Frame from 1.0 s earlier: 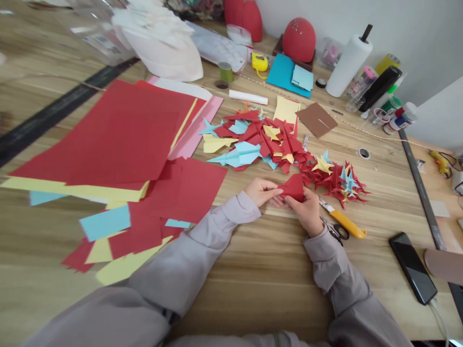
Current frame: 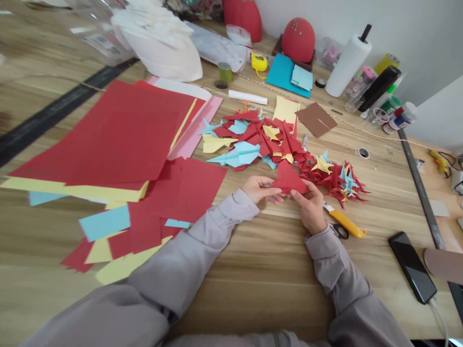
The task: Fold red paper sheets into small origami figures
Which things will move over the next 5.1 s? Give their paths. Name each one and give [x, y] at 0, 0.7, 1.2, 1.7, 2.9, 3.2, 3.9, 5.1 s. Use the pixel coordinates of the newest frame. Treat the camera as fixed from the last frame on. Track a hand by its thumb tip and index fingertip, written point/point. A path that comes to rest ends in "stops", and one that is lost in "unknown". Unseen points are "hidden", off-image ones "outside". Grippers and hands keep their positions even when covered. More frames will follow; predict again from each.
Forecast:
left hand: [285, 192]/[282, 189] [288, 191]/[282, 186] [292, 192]/[285, 188] [291, 190]/[285, 186] [293, 195]/[286, 201] [295, 195]/[286, 200] [293, 196]/[287, 200] [294, 198]/[288, 203]
right hand: [292, 190]/[297, 180] [287, 193]/[292, 189] [288, 192]/[291, 192] [290, 190]/[290, 191] [287, 195]/[291, 193] [287, 194]/[290, 194] [288, 193]/[289, 197] [288, 194]/[290, 198]

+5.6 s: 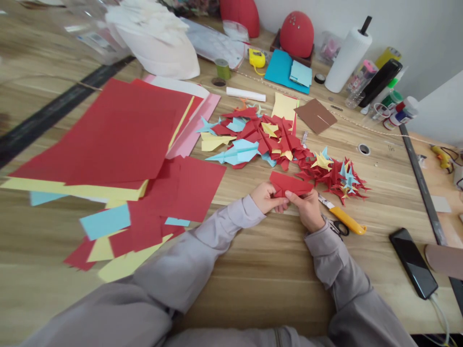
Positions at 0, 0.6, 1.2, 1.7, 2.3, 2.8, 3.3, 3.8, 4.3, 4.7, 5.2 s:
left hand: [295, 203]/[287, 207] [295, 200]/[286, 204] [293, 197]/[286, 202] [293, 200]/[285, 203] [294, 202]/[286, 203] [293, 204]/[286, 207] [293, 197]/[286, 199] [291, 192]/[285, 200] [285, 181]/[282, 200] [281, 177]/[279, 191] [276, 171]/[276, 187]
right hand: [286, 192]/[288, 203] [297, 184]/[294, 198] [286, 190]/[287, 207] [285, 194]/[287, 210] [292, 187]/[290, 207] [286, 193]/[287, 211] [291, 189]/[289, 202] [288, 192]/[287, 200] [289, 190]/[293, 204] [290, 190]/[292, 202] [298, 184]/[296, 205]

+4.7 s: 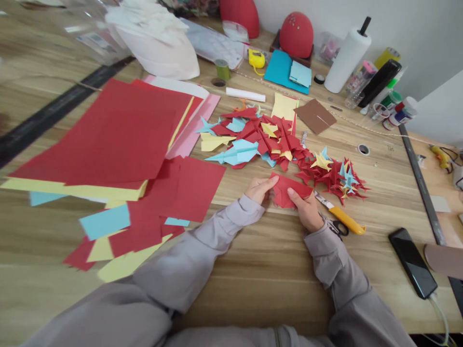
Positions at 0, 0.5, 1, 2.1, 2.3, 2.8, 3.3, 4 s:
red folded origami paper: [289, 190] [289, 187] [287, 185] [291, 181] [292, 180] [284, 176] [288, 184] [288, 189]
left hand: [280, 177]/[278, 192] [275, 171]/[275, 187] [292, 200]/[284, 196] [278, 184]/[270, 169] [279, 192]/[283, 183] [277, 175]/[274, 175] [282, 180]/[279, 176] [283, 184]/[280, 182]
right hand: [289, 190]/[291, 202] [298, 185]/[295, 205] [294, 185]/[293, 203] [311, 179]/[299, 196] [311, 178]/[299, 197] [306, 181]/[301, 180] [291, 187]/[292, 184] [290, 189]/[292, 183]

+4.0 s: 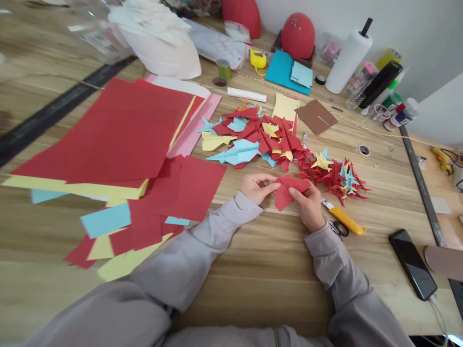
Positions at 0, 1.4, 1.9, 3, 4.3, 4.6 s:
red folded origami paper: [288, 189] [283, 200] [285, 199] [287, 188] stops
left hand: [284, 184]/[280, 182] [286, 190]/[282, 188] [288, 191]/[284, 186] [286, 192]/[284, 177] [281, 184]/[283, 170] [280, 186]/[284, 182]
right hand: [290, 189]/[292, 183] [279, 198]/[282, 197] [283, 196]/[282, 194] [297, 184]/[295, 181] [292, 186]/[294, 180] [293, 187]/[292, 184]

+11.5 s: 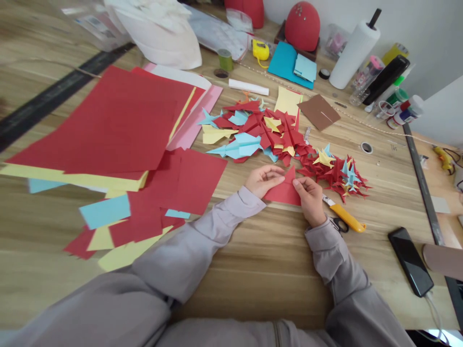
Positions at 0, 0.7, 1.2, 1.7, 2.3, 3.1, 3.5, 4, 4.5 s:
red folded origami paper: [284, 190] [286, 193] [285, 194] [284, 197] [285, 202] [288, 181] [291, 187] [291, 194] [293, 188]
left hand: [287, 178]/[284, 173] [290, 190]/[285, 178] [288, 189]/[285, 176] [290, 193]/[286, 183] [287, 196]/[291, 182] [284, 180]/[278, 165] [286, 185]/[283, 179] [287, 189]/[285, 183] [291, 192]/[289, 181]
right hand: [294, 181]/[293, 185] [289, 185]/[291, 193] [293, 183]/[292, 193] [290, 186]/[294, 196] [290, 190]/[293, 199] [293, 186]/[292, 177] [288, 188]/[287, 182] [288, 188]/[287, 183] [299, 182]/[290, 184]

